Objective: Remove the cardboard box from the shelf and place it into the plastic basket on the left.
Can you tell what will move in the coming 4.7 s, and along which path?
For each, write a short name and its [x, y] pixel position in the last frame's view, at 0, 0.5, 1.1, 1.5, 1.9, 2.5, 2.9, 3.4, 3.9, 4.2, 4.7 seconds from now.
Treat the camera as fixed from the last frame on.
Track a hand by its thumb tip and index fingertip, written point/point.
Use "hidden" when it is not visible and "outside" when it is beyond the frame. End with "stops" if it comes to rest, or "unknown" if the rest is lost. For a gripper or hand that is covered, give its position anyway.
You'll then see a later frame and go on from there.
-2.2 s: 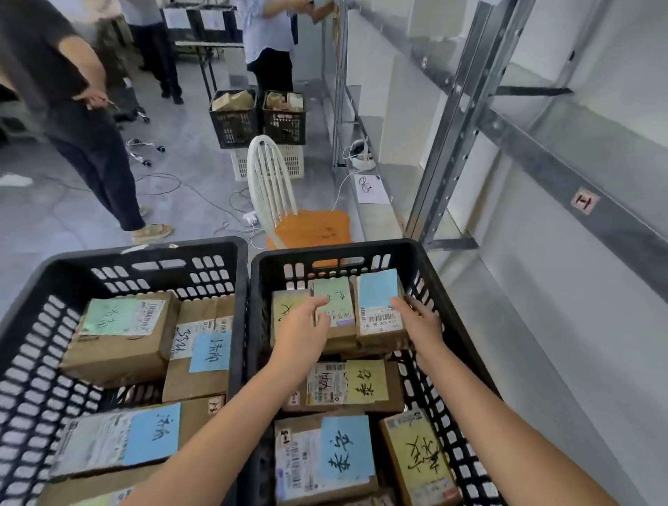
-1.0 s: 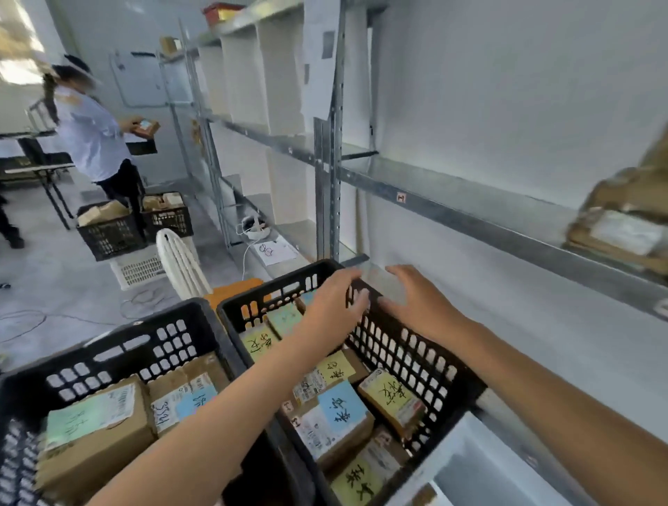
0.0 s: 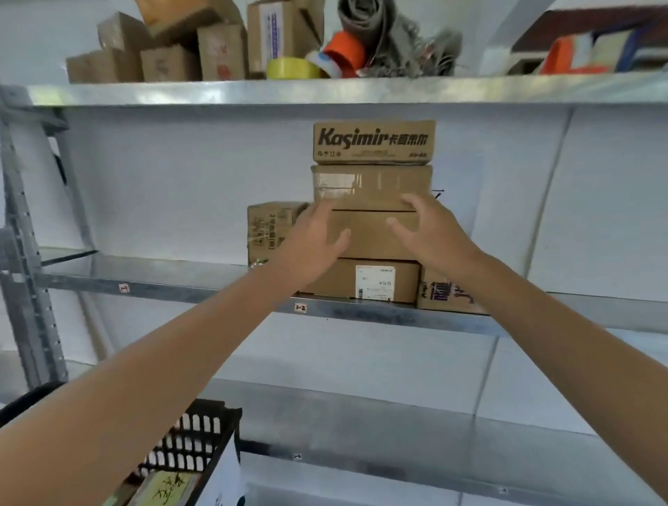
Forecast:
Kasimir cardboard box: [374, 142] [374, 141] [376, 150] [355, 220] [288, 366] [137, 483] outside [136, 451] [42, 420] outside outside
left hand: [352, 228]/[344, 197] [325, 154]/[300, 140] [304, 167]/[307, 160] [265, 222]/[267, 247] [210, 382]/[215, 366] outside outside outside outside outside unknown
right hand: [386, 217]/[397, 192] [413, 155]/[432, 138] [430, 150]/[430, 149] [430, 214]/[433, 222] [355, 360]/[355, 333] [255, 395]/[249, 419] [236, 462]/[228, 448] [211, 412]/[217, 399] [107, 392]/[96, 403] outside outside

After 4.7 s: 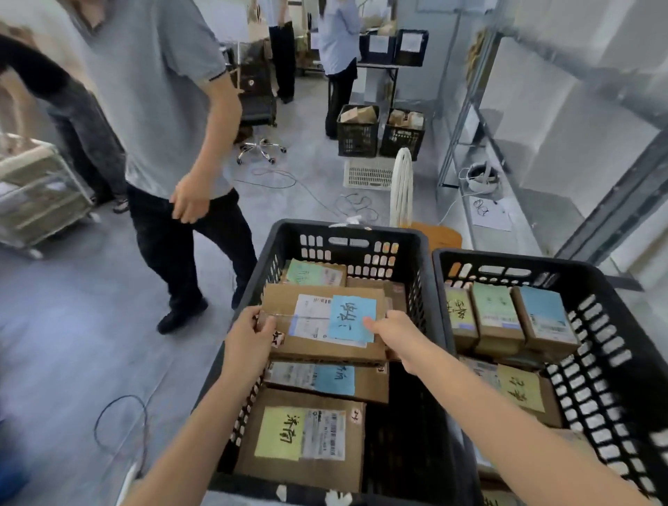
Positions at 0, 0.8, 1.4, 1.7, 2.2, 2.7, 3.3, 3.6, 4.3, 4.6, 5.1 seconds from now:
Kasimir cardboard box: [324, 323] [327, 337] [322, 335] stops
left hand: [270, 314]/[268, 310] [316, 312]/[314, 290] outside unknown
right hand: [363, 316]/[364, 315] [370, 314]/[379, 302] outside unknown

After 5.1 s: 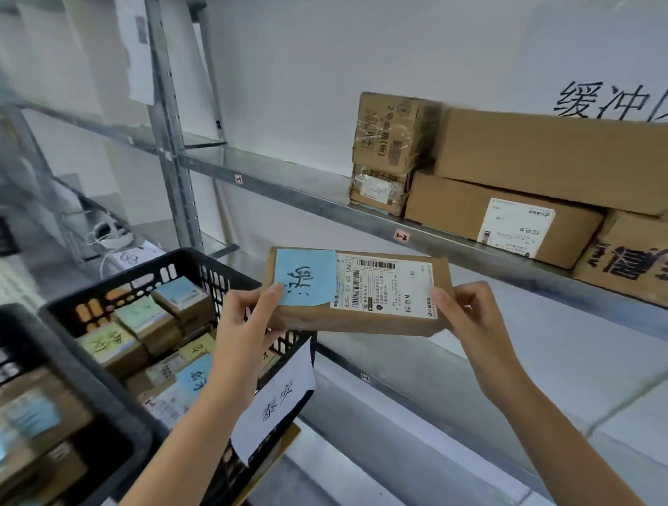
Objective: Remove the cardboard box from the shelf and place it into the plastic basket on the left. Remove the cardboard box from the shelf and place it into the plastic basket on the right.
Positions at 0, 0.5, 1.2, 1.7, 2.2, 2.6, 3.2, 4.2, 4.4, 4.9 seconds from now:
long cardboard box with blue shield logo: [358, 291] [198, 297] outside outside outside outside outside stops
wide cardboard box marked 7786: [553, 159] [553, 159] [553, 159] [553, 159] [553, 159] [553, 159] [553, 159] [553, 159] [556, 154] [572, 151]
left hand: [280, 289]/[269, 298] [129, 312]/[113, 317] outside outside outside outside [61, 323]/[57, 291] [502, 189]/[495, 144] [481, 179]/[456, 142] [471, 147]/[459, 118]
right hand: [439, 292]/[444, 297] [278, 279]/[276, 283] [45, 301]/[73, 317] outside outside/[24, 498] [6, 483]/[39, 487] [116, 286]/[130, 267] [599, 166]/[624, 123] outside outside

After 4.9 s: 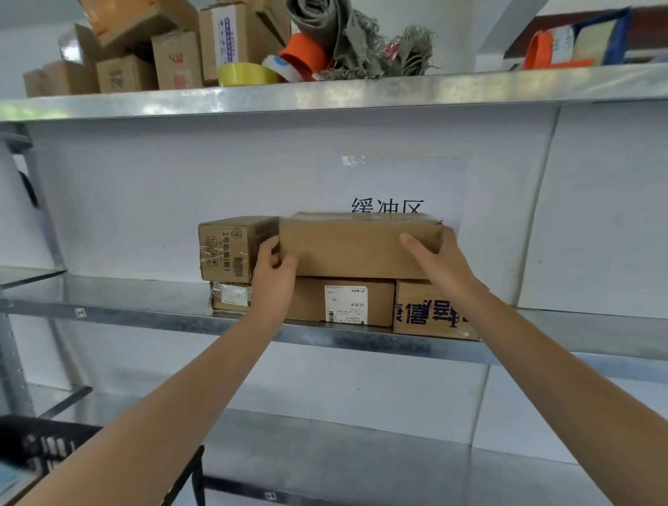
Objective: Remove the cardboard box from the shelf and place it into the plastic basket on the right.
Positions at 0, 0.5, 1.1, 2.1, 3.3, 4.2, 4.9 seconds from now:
wide cardboard box marked 7786: [360, 246] [370, 275] [310, 380] [238, 443] outside outside outside
left hand: [293, 255]/[281, 234] [251, 275]/[263, 293] [196, 389]/[210, 395] outside/[127, 491] outside outside outside
right hand: [403, 232]/[433, 223] [464, 258]/[478, 260] [384, 356]/[408, 333] [355, 374]/[346, 382] [137, 454]/[131, 457] [38, 401]/[53, 402] [34, 464]/[51, 450]

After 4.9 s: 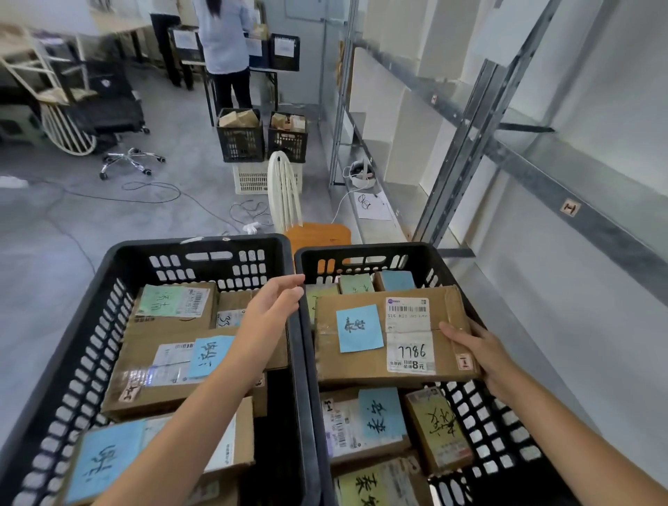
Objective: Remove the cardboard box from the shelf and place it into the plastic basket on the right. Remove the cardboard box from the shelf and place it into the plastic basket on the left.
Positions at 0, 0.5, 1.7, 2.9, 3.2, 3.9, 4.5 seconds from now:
wide cardboard box marked 7786: [395, 336] [392, 346] [399, 356] [364, 353] stops
narrow cardboard box with green note: outside outside outside outside outside outside [571, 427]
left hand: [297, 288]/[307, 274] [311, 288]/[317, 275] [387, 321]/[383, 309] unknown
right hand: [441, 329]/[448, 314] [433, 336]/[431, 333] [461, 315]/[462, 298] unknown

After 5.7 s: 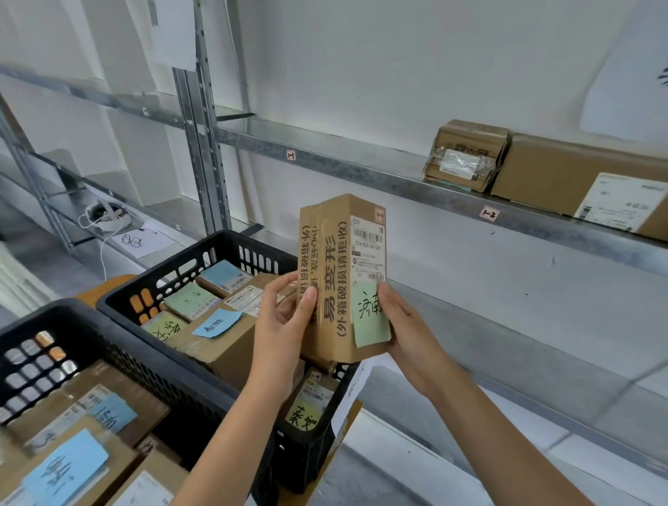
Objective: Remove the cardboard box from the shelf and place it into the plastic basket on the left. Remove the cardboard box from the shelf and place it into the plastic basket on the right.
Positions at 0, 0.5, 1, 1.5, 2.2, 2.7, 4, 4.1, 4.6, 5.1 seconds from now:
Kasimir cardboard box: [57, 472] [57, 472] [57, 472] [57, 472] outside outside outside outside hidden hidden
narrow cardboard box with green note: [343, 278] [339, 289] [280, 300] [63, 359] [5, 404] [9, 414] outside outside outside hidden
left hand: [313, 291]/[304, 275] [312, 288]/[321, 293] [266, 307]/[265, 303] [72, 366]/[82, 362] [21, 436]/outside [67, 478]/[49, 455] outside [9, 391]/[3, 370] [264, 238]/[253, 206] [489, 200]/[489, 161]
right hand: [378, 285]/[358, 277] [358, 294]/[361, 268] [298, 303]/[306, 275] [119, 346]/[134, 309] [41, 377]/[48, 362] [13, 387]/[48, 374] [37, 374]/[54, 349] [61, 343]/[69, 322] [295, 230]/[294, 196] [527, 202]/[540, 168]

